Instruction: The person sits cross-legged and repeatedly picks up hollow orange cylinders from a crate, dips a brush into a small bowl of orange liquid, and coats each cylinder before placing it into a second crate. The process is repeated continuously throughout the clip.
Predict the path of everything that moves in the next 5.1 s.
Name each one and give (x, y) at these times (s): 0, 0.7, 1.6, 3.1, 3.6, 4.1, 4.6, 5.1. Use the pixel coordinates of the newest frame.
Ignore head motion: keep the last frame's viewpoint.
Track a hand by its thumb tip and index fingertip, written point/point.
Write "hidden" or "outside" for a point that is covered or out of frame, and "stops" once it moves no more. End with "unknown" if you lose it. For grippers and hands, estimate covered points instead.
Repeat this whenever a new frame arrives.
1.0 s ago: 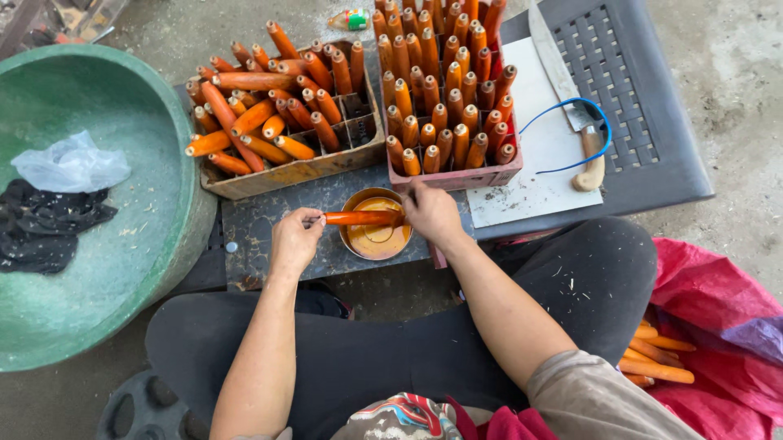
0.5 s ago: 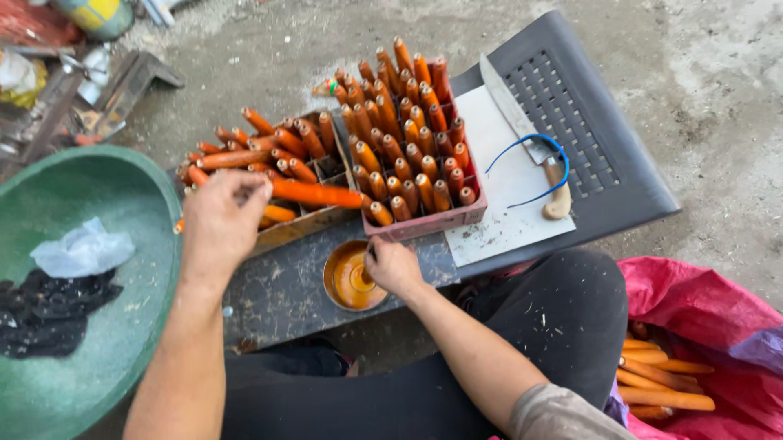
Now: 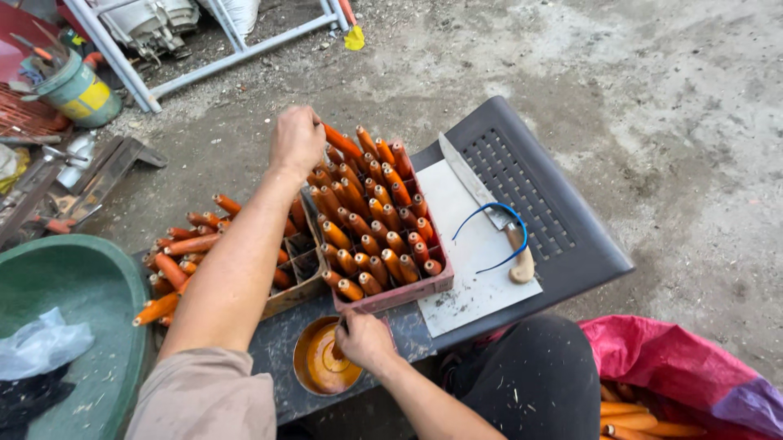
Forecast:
orange cylinder: (341, 141) (330, 156) (328, 161) hidden hidden hidden hidden hidden
orange cylinder: hidden hidden hidden (254, 381) (262, 381) (285, 363) stops
small yellow-handled paintbrush: (339, 345) (331, 351) (328, 341) (295, 357) (292, 350) (285, 352) (317, 347) (283, 349)
left hand: (318, 127)/(317, 127) (307, 142)/(307, 140) (185, 215)/(182, 210) (224, 383)/(229, 382) (232, 383)/(236, 380) (253, 372)/(252, 376) stops
right hand: (338, 328)/(344, 317) (329, 336)/(337, 329) (329, 325)/(336, 322) (294, 355)/(298, 347) (303, 337)/(305, 337) (309, 332)/(308, 335) (323, 329)/(330, 330) (307, 330)/(303, 333)

